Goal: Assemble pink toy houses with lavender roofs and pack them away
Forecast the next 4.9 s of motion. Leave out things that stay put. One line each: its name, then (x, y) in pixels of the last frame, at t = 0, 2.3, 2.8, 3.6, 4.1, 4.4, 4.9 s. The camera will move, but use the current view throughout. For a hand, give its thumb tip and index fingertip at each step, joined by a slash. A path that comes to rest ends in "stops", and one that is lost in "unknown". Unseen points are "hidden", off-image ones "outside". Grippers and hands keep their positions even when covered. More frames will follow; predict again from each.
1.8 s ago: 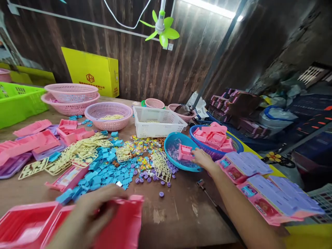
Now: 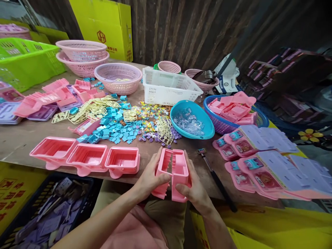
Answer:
pink two-piece toy house shell: (172, 174) (185, 162) (174, 180) (180, 173) (172, 165) stops
small black-handled hammer: (215, 177) (215, 177) (215, 177) (215, 177) (204, 172) (210, 173) (199, 179)
left hand: (170, 176)/(166, 146) (192, 188)/(171, 152) (158, 207)/(162, 148) (176, 169)/(171, 152) (171, 158)/(166, 146) (168, 161)/(167, 146) (168, 161)/(166, 145)
right hand: (178, 185)/(183, 150) (171, 175)/(206, 159) (179, 201)/(193, 155) (200, 179)/(193, 159) (206, 174)/(200, 171) (209, 182)/(206, 164) (208, 189)/(202, 170)

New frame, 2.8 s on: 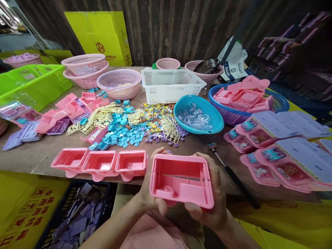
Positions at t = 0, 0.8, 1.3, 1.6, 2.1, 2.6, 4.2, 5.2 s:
pink two-piece toy house shell: (182, 181) (191, 172) (184, 164) (185, 163) (186, 164) (188, 177) (183, 165) (175, 167)
small black-handled hammer: (232, 174) (232, 174) (218, 168) (225, 168) (213, 176) (230, 171) (228, 165) (228, 165)
left hand: (166, 210)/(168, 148) (184, 168)/(178, 152) (179, 157)/(173, 145) (177, 160)/(174, 145) (177, 160)/(174, 144) (182, 173)/(190, 147) (177, 158)/(177, 160) (104, 151)/(103, 141)
right hand: (188, 202)/(199, 153) (211, 177)/(202, 156) (219, 171)/(213, 168) (223, 179)/(218, 160) (222, 186)/(213, 167) (231, 184)/(225, 164) (210, 170)/(217, 152) (188, 174)/(177, 150)

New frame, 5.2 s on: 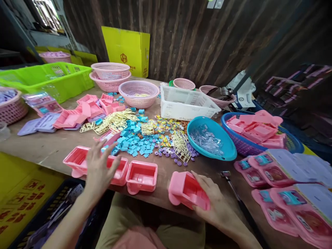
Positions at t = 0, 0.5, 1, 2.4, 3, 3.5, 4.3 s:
pink two-piece toy house shell: (189, 191) (177, 181) (183, 180) stops
pink toy house shell: (78, 160) (80, 161) (81, 161) (89, 158) stops
pink toy house shell: (115, 169) (118, 170) (123, 170) stops
small stack of cream plastic sprues: hidden hidden hidden (172, 148) (205, 157) (170, 147) (170, 144)
left hand: (120, 158)/(120, 147) (110, 157)/(110, 152) (108, 151)/(106, 143) (165, 138)/(163, 144) (181, 151)/(179, 147) unknown
right hand: (197, 200)/(189, 172) (179, 190)/(172, 165) (182, 151)/(180, 140) (173, 148)/(171, 143) (205, 156)/(202, 156) (172, 145)/(167, 143) (171, 142)/(169, 141)

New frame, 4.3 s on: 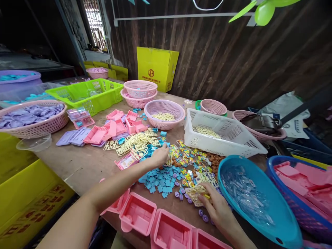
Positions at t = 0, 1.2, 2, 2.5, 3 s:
small stack of cream plastic sprues: (197, 194) (198, 213) (205, 213) (207, 218) (204, 216)
left hand: (169, 159)/(168, 154) (190, 201)/(186, 206) (131, 160)/(128, 159) (131, 161)/(126, 161) (128, 158)/(125, 157)
right hand: (199, 193)/(195, 189) (200, 206)/(195, 197) (209, 207)/(203, 197) (209, 212)/(205, 200) (208, 212)/(202, 197)

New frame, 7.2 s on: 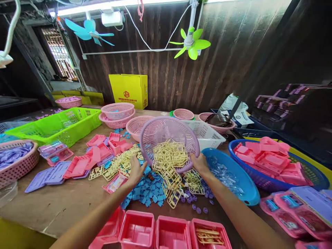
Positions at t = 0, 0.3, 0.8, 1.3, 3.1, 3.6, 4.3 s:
round lavender basket: (169, 144) (162, 142) (157, 146) (164, 141) hidden (145, 126) (145, 126)
heap of cream plastic sprues: (170, 158) (169, 155) (168, 172) (168, 172) (168, 172) (168, 172) (167, 168)
left hand: (147, 160)/(143, 155) (167, 182)/(166, 165) (181, 218)/(184, 206) (179, 190)/(181, 187) (159, 166)/(157, 168) (157, 165)/(158, 168) (181, 181)/(183, 169)
right hand: (191, 152)/(188, 150) (186, 153)/(185, 141) (186, 155)/(187, 140) (193, 152)/(192, 138) unknown

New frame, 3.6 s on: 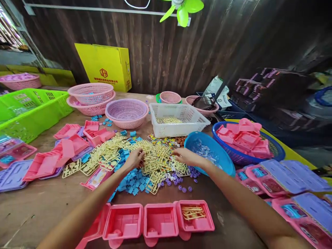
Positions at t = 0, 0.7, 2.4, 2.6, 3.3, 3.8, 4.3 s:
white rectangular basket: (177, 120) (177, 120) (181, 112) (181, 113) (181, 114) (181, 116) (181, 119)
bunch of cream plastic sprues: (170, 120) (170, 120) (170, 122) (170, 122) (169, 125) (165, 123) (192, 102)
left hand: (144, 153)/(145, 156) (168, 166)/(170, 154) (166, 137)/(168, 137) (166, 137)/(169, 137) (166, 136)/(168, 136) (165, 132)/(168, 132) (178, 142)/(177, 136)
right hand: (175, 157)/(170, 156) (180, 159)/(173, 158) (178, 130)/(177, 127) (177, 129)/(176, 127) (171, 134)/(167, 125) (167, 126)/(165, 122) (190, 107)/(194, 98)

